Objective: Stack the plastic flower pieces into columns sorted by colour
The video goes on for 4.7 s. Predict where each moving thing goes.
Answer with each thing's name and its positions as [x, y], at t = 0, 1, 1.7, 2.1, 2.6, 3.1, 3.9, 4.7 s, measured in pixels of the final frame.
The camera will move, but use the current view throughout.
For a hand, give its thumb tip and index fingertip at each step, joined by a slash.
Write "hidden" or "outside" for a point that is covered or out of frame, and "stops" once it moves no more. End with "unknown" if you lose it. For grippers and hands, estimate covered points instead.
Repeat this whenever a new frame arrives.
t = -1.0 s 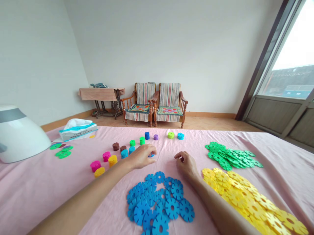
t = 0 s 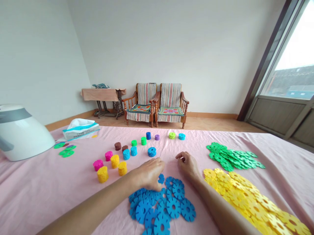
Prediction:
pile of blue plastic flower pieces: [159, 202] [159, 202] [160, 204] [160, 204] [160, 204] [161, 210] [164, 190] [161, 189]
left hand: [160, 188]/[161, 176] [164, 189]/[165, 178] [158, 167]/[165, 169] [151, 173]/[157, 175] [146, 200]/[147, 192] outside/[174, 213] [190, 225]/[195, 216] [132, 191]/[135, 202]
right hand: [181, 160]/[177, 160] [181, 161]/[177, 159] [181, 160]/[177, 159] [181, 160]/[177, 159] [181, 160]/[177, 160] [180, 161]/[176, 161] [182, 158]/[179, 157] [172, 164]/[168, 162]

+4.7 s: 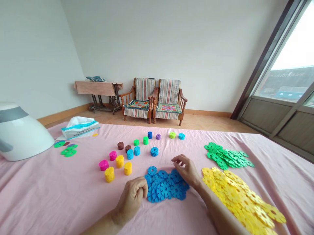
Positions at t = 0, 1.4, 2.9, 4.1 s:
blue plastic flower piece: hidden [165, 173] [158, 148] [152, 150]
right hand: [175, 164]/[171, 162] [167, 184]/[157, 172] [157, 153]/[159, 148] [158, 172]/[148, 167]

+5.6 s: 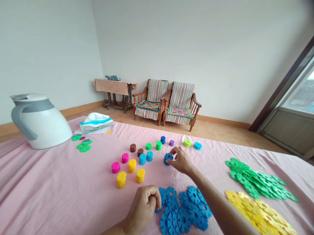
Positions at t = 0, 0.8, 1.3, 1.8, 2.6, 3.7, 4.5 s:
blue plastic flower piece: hidden hidden hidden [184, 197] [175, 157] [169, 158] [169, 158]
right hand: [169, 160]/[171, 155] [185, 214]/[171, 193] [178, 201]/[172, 187] [189, 210]/[176, 190] [174, 161]/[175, 154] [180, 185]/[178, 179] [178, 185]/[175, 172]

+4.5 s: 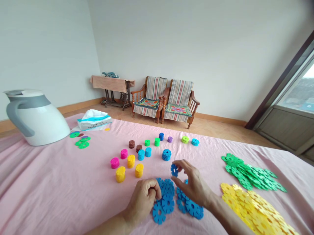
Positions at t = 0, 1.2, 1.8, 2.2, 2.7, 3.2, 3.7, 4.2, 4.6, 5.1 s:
blue plastic flower piece: [175, 170] [167, 152] [167, 152] [167, 152] [167, 152] [167, 152] hidden hidden hidden hidden
blue plastic flower piece: [168, 205] [168, 205] [168, 205] [168, 203] [166, 190] [163, 188] [169, 150] stops
left hand: [151, 195]/[160, 200] [151, 195]/[159, 200] [151, 192]/[156, 198] [157, 191]/[162, 193] [164, 183]/[160, 194] [161, 179]/[157, 190] [160, 178]/[160, 189] stops
right hand: [175, 178]/[173, 167] [168, 155]/[170, 150] [173, 217]/[165, 201] [174, 212]/[168, 200] [170, 195]/[167, 184] [163, 200]/[159, 183] [167, 153]/[169, 147] [166, 155]/[168, 148] [167, 155]/[170, 147] [167, 158]/[169, 148]

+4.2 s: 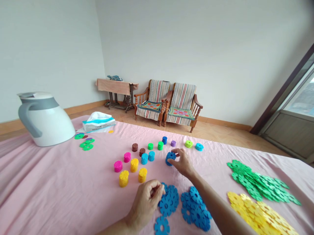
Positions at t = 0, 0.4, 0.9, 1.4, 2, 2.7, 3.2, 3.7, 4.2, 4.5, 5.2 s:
blue plastic flower piece: hidden hidden hidden hidden hidden [165, 192] [170, 153] [170, 154] [170, 155] [170, 155] hidden
blue plastic flower piece: hidden hidden hidden hidden hidden hidden [173, 203] [173, 203] [173, 203] [173, 202] [172, 154]
left hand: [165, 184]/[164, 196] [165, 184]/[165, 196] [165, 185]/[165, 197] [168, 208]/[171, 195] [169, 217]/[172, 210] [170, 198]/[173, 190] [173, 157]/[176, 154] unknown
right hand: [170, 159]/[172, 152] [171, 160]/[174, 151] [171, 162]/[173, 152] [198, 167]/[196, 163] stops

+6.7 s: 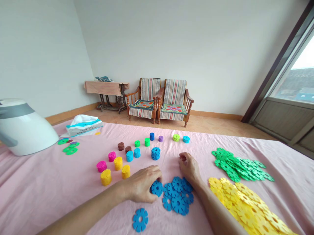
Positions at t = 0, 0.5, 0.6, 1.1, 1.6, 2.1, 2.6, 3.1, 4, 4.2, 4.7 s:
blue plastic flower piece: [156, 188] [155, 149] [156, 149] [156, 150] [156, 150] [156, 150] [156, 150] [156, 150] hidden hidden hidden
blue plastic flower piece: hidden [156, 190] [156, 190] [156, 190] [156, 190] [156, 190] [156, 190] [157, 189] [155, 148] stops
left hand: [155, 196]/[161, 184] [155, 152]/[158, 146] [156, 153]/[158, 148] [152, 151]/[152, 143] [153, 163]/[153, 150] [152, 165]/[154, 153] [149, 167]/[153, 159] [156, 199]/[160, 189] [155, 153]/[156, 148] [156, 153]/[156, 147] [154, 194]/[158, 182]
right hand: [182, 161]/[179, 156] [182, 161]/[179, 156] [182, 160]/[179, 156] [181, 160]/[178, 156] [165, 157]/[162, 150] [160, 159]/[159, 150] [176, 159]/[174, 152] [183, 161]/[179, 157] [182, 162]/[178, 159] stops

